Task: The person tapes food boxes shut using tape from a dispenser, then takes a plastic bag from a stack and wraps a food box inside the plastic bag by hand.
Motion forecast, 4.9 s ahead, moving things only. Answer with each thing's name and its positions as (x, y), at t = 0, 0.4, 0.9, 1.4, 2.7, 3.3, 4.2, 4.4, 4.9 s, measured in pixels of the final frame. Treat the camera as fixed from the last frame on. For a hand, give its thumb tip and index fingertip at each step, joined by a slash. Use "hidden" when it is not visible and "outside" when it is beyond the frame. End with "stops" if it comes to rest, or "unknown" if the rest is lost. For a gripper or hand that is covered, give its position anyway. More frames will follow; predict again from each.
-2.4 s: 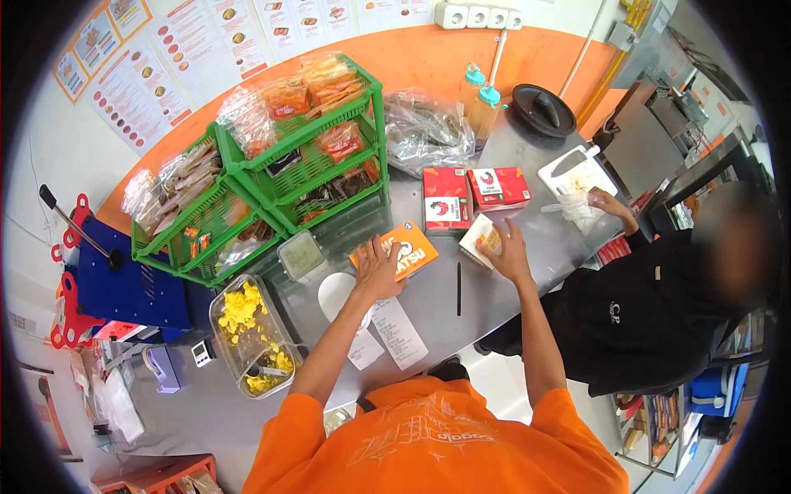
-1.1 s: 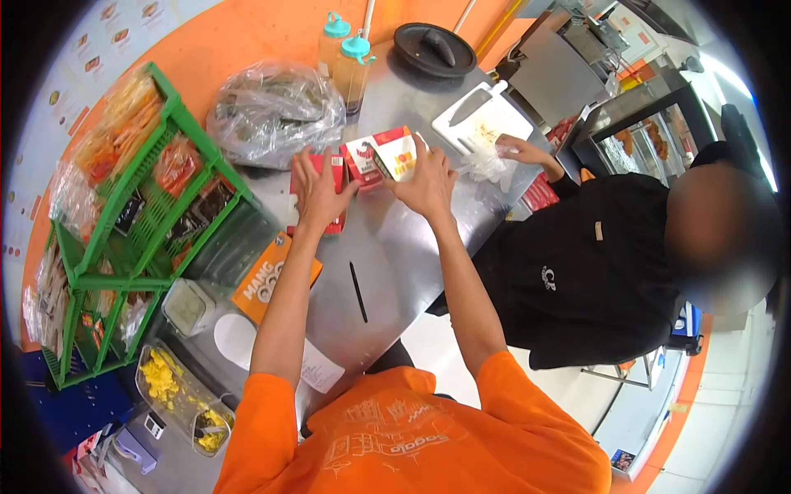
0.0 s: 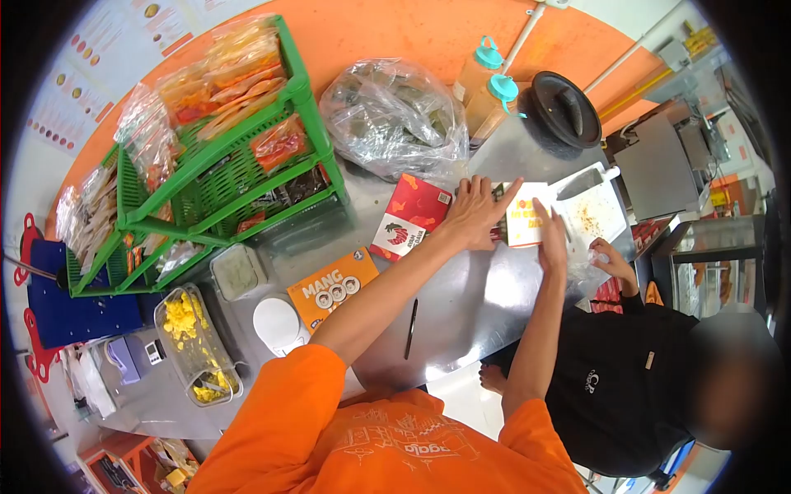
orange Mang Katsu food box: (334, 289) (334, 289) (334, 289) (334, 289) (260, 445) outside outside outside outside
small white box with yellow lettering: (528, 214) (424, 204) (419, 208) (482, 245) hidden hidden (464, 327) stops
red food box with rooster logo: (497, 217) (413, 223) (409, 225) (471, 261) (465, 297) stops
red food box with rooster logo: (412, 219) (412, 219) (398, 252) (461, 281) stops
left hand: (487, 243)/(516, 177) (432, 253)/(392, 188) (367, 176)/(384, 188) (459, 217)/(468, 200) (286, 461)/(240, 441) outside outside outside outside
right hand: (537, 199)/(530, 200) (424, 182)/(430, 176) (471, 217)/(452, 210) (527, 248)/(503, 232) (405, 417)/(407, 404) (376, 412)/(390, 381) (335, 454)/(368, 433) (336, 456)/(378, 440) (201, 448)/(196, 443)

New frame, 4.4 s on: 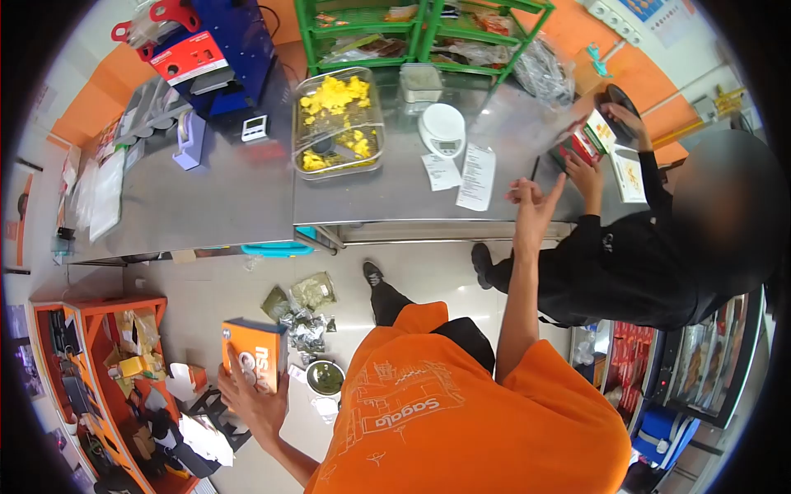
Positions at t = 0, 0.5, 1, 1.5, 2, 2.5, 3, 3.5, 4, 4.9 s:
orange Mang Katsu food box: (253, 357) (200, 298) (139, 265) (123, 230) (118, 206) (122, 199) (123, 195) (122, 195) (123, 195) (115, 177)
left hand: (281, 380)/(227, 347) (234, 320)/(181, 287) (158, 280)/(128, 253) (131, 252)/(123, 219) (122, 226)/(119, 203) (122, 220)/(121, 204) (125, 215)/(123, 204) (124, 217)/(121, 206) (122, 217)/(122, 208) (114, 196)/(114, 189)
right hand: (526, 182)/(560, 174) (298, 194)/(293, 187) (207, 174)/(209, 175) (179, 150)/(186, 151) (182, 146)/(187, 146) (188, 163)/(188, 164) (125, 202)/(128, 200) (123, 213)/(130, 201) (126, 213)/(130, 205) (182, 163)/(191, 142)

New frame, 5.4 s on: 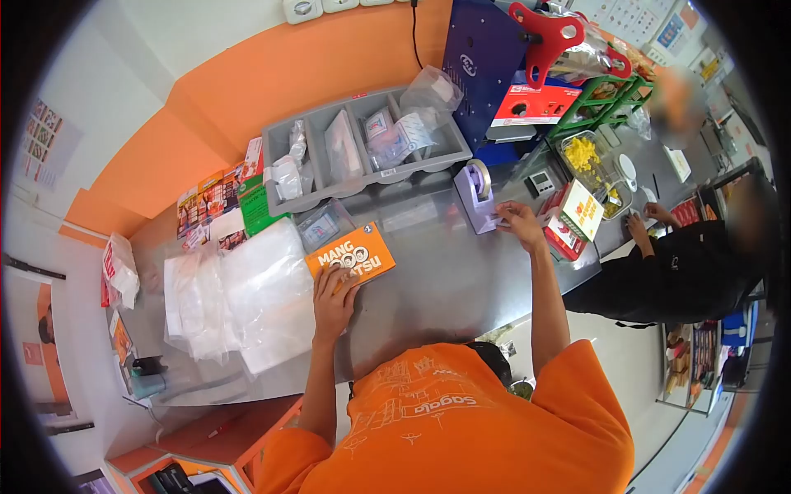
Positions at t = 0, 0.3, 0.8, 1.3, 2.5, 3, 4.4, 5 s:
orange Mang Katsu food box: (351, 259) (356, 257) (361, 257) (359, 257) (358, 272) (355, 273) (348, 280) (349, 278)
short white paper receipt: (646, 213) (646, 213) (646, 213) (646, 213) (360, 268) stops
left hand: (355, 287)/(355, 279) (357, 288)/(355, 278) (359, 289)/(358, 279) (360, 287)/(358, 277) (370, 295)/(361, 279) stops
right hand: (498, 207)/(496, 208) (507, 208)/(506, 206) (615, 275)/(609, 272) (595, 318)/(587, 296) (461, 201)/(471, 194) (489, 211)/(488, 214) (349, 251)/(355, 248) (352, 252)/(355, 235)

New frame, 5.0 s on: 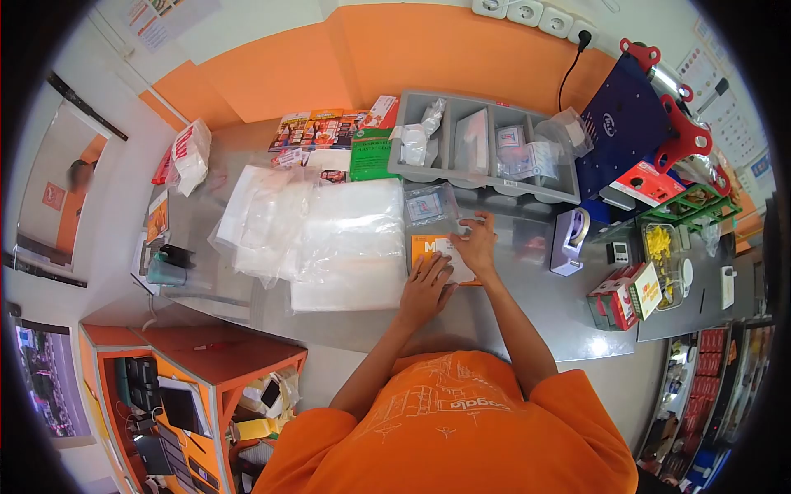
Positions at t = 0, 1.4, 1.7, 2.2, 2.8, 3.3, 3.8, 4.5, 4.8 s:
small white box with yellow lettering: (645, 290) (645, 290) (645, 290) (645, 290) (645, 290) (648, 291) (619, 317) (608, 307) (600, 308)
left hand: (455, 285)/(451, 270) (452, 285)/(448, 268) (462, 252)/(459, 232) (453, 244)/(451, 237) (524, 244)/(522, 224) (645, 323)/(662, 280) (614, 337)/(638, 306) (603, 333)/(628, 292) unknown
right hand: (452, 238)/(461, 224) (529, 249)/(539, 230) (580, 257)/(583, 254) (583, 259)/(578, 261) (556, 282)/(556, 280) (575, 400)/(573, 399) (634, 374)/(664, 364) (624, 331)/(649, 325) (614, 331)/(629, 312)

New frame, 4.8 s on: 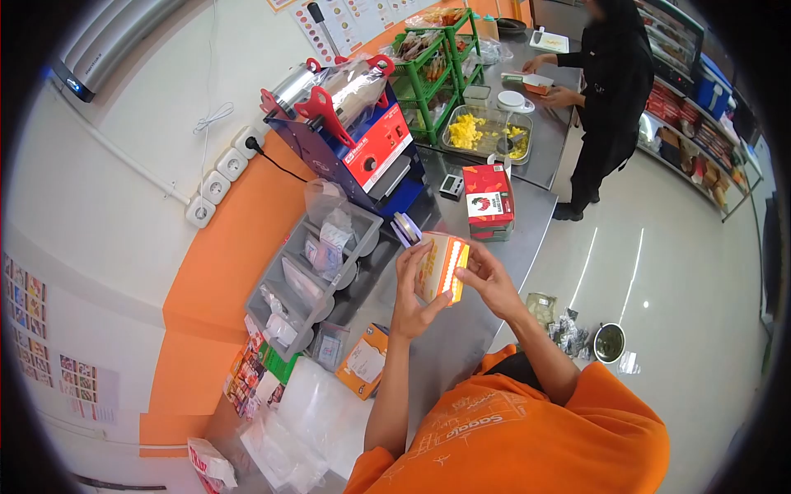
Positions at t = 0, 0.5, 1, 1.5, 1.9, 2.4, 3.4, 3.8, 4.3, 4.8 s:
small white box with yellow lettering: (442, 268) (442, 301) (447, 313) stops
right hand: (455, 273)/(457, 239) (466, 267)/(461, 260) (424, 245)/(424, 245) (443, 258)/(447, 249) (528, 209)/(526, 209) (521, 190)/(518, 167) (504, 196)/(517, 180) (515, 194)/(529, 181) (493, 202)/(495, 199) (422, 246)/(426, 242)

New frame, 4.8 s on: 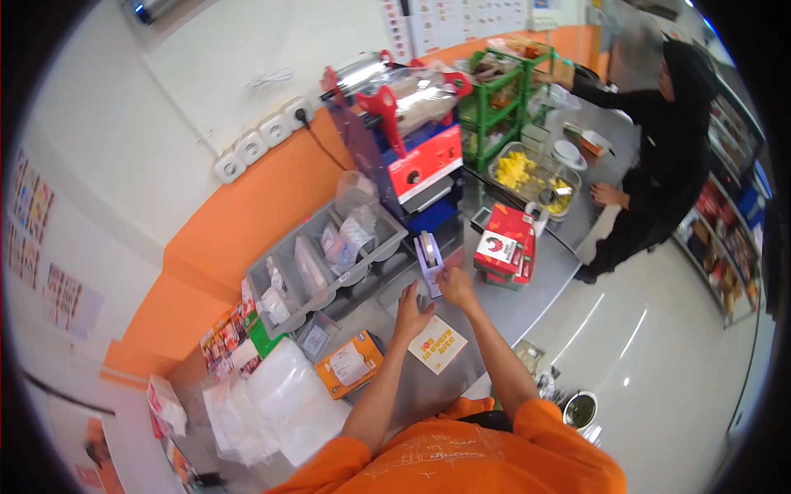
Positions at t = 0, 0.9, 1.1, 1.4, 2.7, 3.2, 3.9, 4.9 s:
red food box with rooster logo: (504, 241) (504, 241) (504, 241) (505, 237) (493, 318) stops
red food box with rooster logo: (514, 268) (514, 268) (514, 268) (514, 268) (509, 246) (504, 241) stops
left hand: (434, 305)/(414, 279) (430, 293)/(427, 278) (434, 293)/(422, 276) (516, 267)/(482, 228) (525, 282)/(506, 247) (514, 267)/(514, 247) (514, 262)/(517, 249) (517, 258)/(516, 256)
right hand: (437, 272)/(443, 269) (448, 292)/(451, 294) (458, 302)/(460, 302) (544, 275)/(544, 274) (527, 262)/(538, 257) (532, 248)/(529, 254) (519, 255)/(517, 262) (520, 266)/(530, 268)

